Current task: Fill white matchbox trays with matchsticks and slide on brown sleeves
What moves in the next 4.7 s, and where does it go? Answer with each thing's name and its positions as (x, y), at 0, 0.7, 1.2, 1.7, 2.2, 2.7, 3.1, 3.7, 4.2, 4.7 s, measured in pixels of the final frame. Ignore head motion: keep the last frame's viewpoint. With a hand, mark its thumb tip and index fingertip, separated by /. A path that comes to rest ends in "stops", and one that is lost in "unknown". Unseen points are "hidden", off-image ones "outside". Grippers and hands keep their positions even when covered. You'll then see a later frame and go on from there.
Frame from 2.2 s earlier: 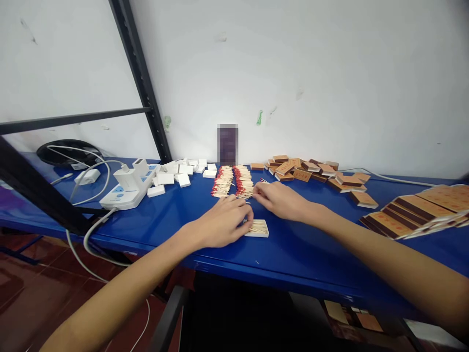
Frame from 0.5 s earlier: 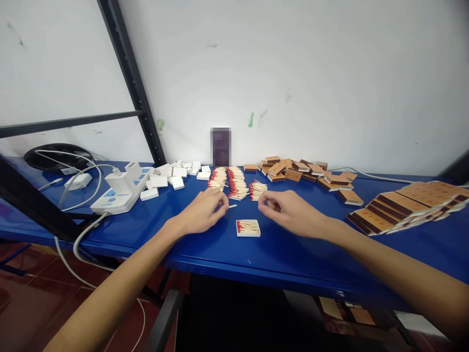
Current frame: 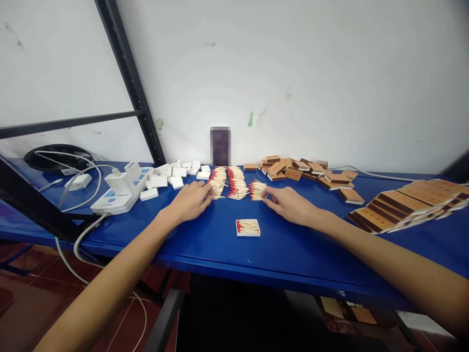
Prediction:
red-tipped matchstick: hidden (256, 203) (255, 204) (246, 210) hidden hidden hidden hidden hidden hidden
left hand: (212, 198)/(211, 200) (237, 216)/(233, 221) (210, 199)/(208, 199) (212, 198)/(209, 201) (241, 211)/(237, 213) (209, 197)/(207, 200) (219, 199)/(217, 203) (243, 235)/(242, 216) (238, 230)/(237, 222) (239, 233)/(249, 225)
right hand: (265, 200)/(263, 202) (262, 200)/(264, 203) (260, 209)/(261, 210) (254, 211)/(260, 218) (265, 194)/(264, 195) (264, 199)/(264, 200) (264, 200)/(265, 202) (254, 237)/(249, 221) (251, 232)/(251, 222) (251, 238)/(249, 230)

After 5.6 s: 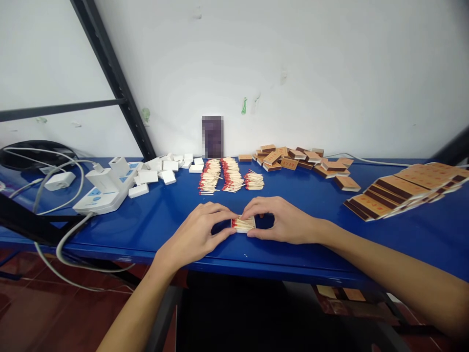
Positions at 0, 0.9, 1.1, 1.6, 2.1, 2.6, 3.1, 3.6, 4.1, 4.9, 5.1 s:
brown matchbox sleeve: hidden hidden hidden hidden (287, 166) (271, 224) (268, 222) (261, 222) (248, 224) (386, 199) (380, 199)
left hand: (236, 230)/(241, 219) (236, 231)/(239, 224) (235, 231)/(239, 219) (235, 232)/(240, 221) (236, 233)/(241, 221) (234, 232)/(239, 212) (237, 229)/(244, 214) (240, 233)/(249, 215) (241, 233)/(229, 233) stops
right hand: (248, 235)/(240, 224) (274, 175)/(271, 175) (293, 161)/(290, 158) (293, 163)/(291, 163) (287, 173)/(285, 172) (274, 230)/(266, 216) (271, 234)/(262, 219) (261, 239)/(255, 224) (247, 237)/(242, 227) (382, 204)/(376, 201) (376, 206)/(371, 205)

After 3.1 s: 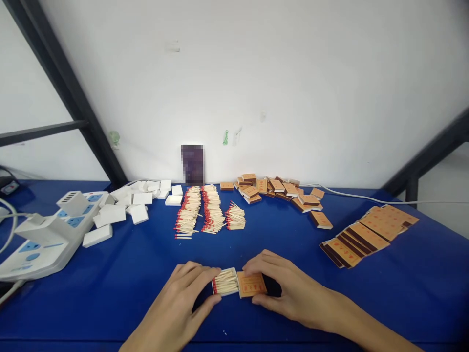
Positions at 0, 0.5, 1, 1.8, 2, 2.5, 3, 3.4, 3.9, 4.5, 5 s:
white matchbox tray: (225, 283) (225, 291) (216, 289) hidden hidden hidden hidden hidden hidden hidden hidden
brown matchbox sleeve: (251, 284) (244, 287) (230, 291) (360, 257) (353, 253) (349, 252) stops
white matchbox tray: hidden hidden hidden hidden hidden (129, 229) (134, 219) (137, 236) (218, 315) (212, 309) (220, 294)
red-tipped matchstick: hidden hidden hidden hidden hidden hidden hidden hidden hidden (222, 240) (219, 268)
left hand: (218, 296)/(226, 274) (221, 305)/(231, 277) (223, 304)/(209, 299) (219, 292)/(206, 302) (218, 292)/(207, 302) (212, 283)/(203, 293) (150, 220)/(147, 210) (144, 236)/(150, 227) (211, 265)/(214, 271) (202, 317)/(219, 279) (190, 256)/(190, 250)
right hand: (255, 299)/(246, 278) (244, 311)/(238, 287) (229, 308)/(223, 294) (358, 264)/(352, 257) (352, 263)/(347, 258) (349, 274)/(351, 272) (295, 278)/(295, 283) (245, 224)/(245, 224) (225, 231)/(224, 230) (230, 242)/(229, 246) (232, 274)/(232, 280)

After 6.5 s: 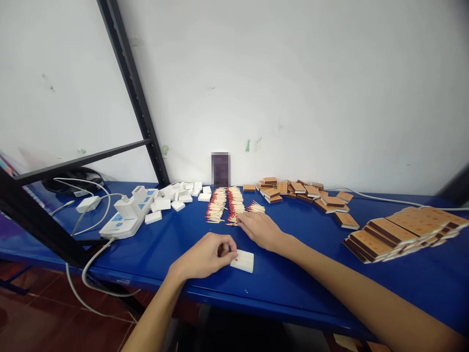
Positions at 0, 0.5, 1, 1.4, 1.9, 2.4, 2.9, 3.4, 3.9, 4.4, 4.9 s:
white matchbox tray: (243, 261) (243, 261) (243, 261) (243, 261) (243, 261) (243, 261) (238, 247) (237, 251) stops
red-tipped matchstick: (232, 225) (242, 256) hidden hidden hidden hidden hidden hidden hidden hidden hidden
red-tipped matchstick: hidden hidden hidden (214, 225) (234, 238) hidden hidden hidden hidden hidden hidden
left hand: (236, 252)/(231, 258) (212, 230)/(215, 227) (210, 230)/(211, 224) (210, 229)/(212, 224) (235, 246)/(234, 252) (242, 267)/(242, 251) (240, 256)/(234, 244) (215, 230)/(215, 229) (234, 224)/(235, 226) (234, 225)/(234, 227) (231, 226)/(230, 228)
right hand: (240, 222)/(240, 226) (236, 245)/(239, 251) (243, 225)/(240, 224) (246, 226)/(246, 230) (243, 232)/(242, 233) (241, 238)/(241, 240) (245, 230)/(246, 234) (243, 235)/(246, 241) (246, 228)/(246, 232) (250, 225)/(248, 225) (248, 226)/(249, 230)

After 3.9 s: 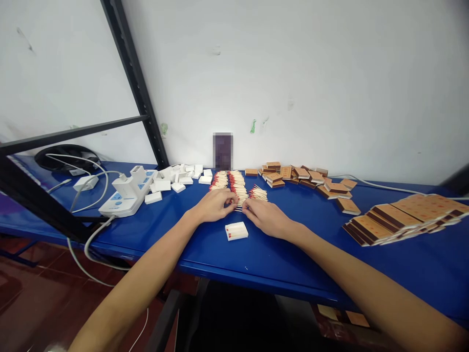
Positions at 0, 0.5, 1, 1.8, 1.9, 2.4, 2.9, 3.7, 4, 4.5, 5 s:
red-tipped matchstick: hidden hidden hidden hidden hidden hidden hidden (254, 209) (238, 226) hidden hidden
left hand: (235, 206)/(236, 208) (235, 207)/(234, 209) (232, 208)/(231, 209) (234, 205)/(231, 206) (231, 201)/(229, 203) (234, 228)/(231, 232) (237, 204)/(234, 202) (237, 204)/(235, 203) (237, 205)/(235, 205) (236, 208)/(234, 208) (236, 208)/(236, 211)
right hand: (246, 210)/(246, 213) (251, 207)/(248, 207) (249, 208)/(249, 212) (245, 233)/(235, 227) (243, 232)/(234, 227) (252, 214)/(246, 211) (266, 207)/(265, 208) (259, 209)/(261, 213) (244, 225)/(245, 228) (262, 207)/(259, 208) (258, 206)/(258, 208)

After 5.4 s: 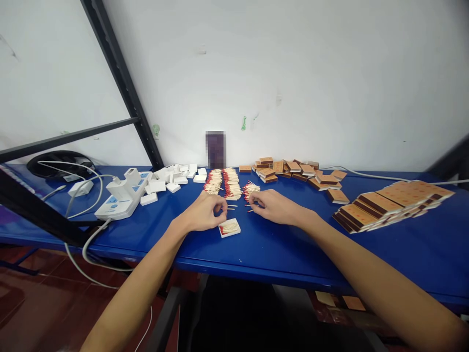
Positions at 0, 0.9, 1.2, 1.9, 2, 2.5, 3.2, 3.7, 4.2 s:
red-tipped matchstick: (229, 209) (229, 221) hidden hidden hidden hidden hidden hidden hidden
red-tipped matchstick: (251, 211) (245, 208) (232, 221) hidden hidden hidden hidden hidden hidden
red-tipped matchstick: hidden hidden hidden (235, 209) (231, 222) hidden hidden hidden hidden
red-tipped matchstick: hidden hidden hidden hidden hidden hidden (228, 205) (227, 205) (227, 224)
left hand: (224, 214)/(224, 217) (228, 218)/(222, 224) (226, 210)/(227, 208) (224, 208)/(221, 211) (216, 201)/(216, 203) (207, 200)/(205, 201) (224, 220)/(222, 222) (208, 210)/(206, 211) (210, 208)/(208, 211)
right hand: (254, 206)/(253, 208) (249, 208)/(252, 212) (239, 216)/(240, 219) (242, 211)/(243, 214) (237, 219)/(239, 221) (242, 194)/(242, 195) (240, 196)/(240, 198) (232, 207)/(234, 209) (235, 221)/(240, 225)

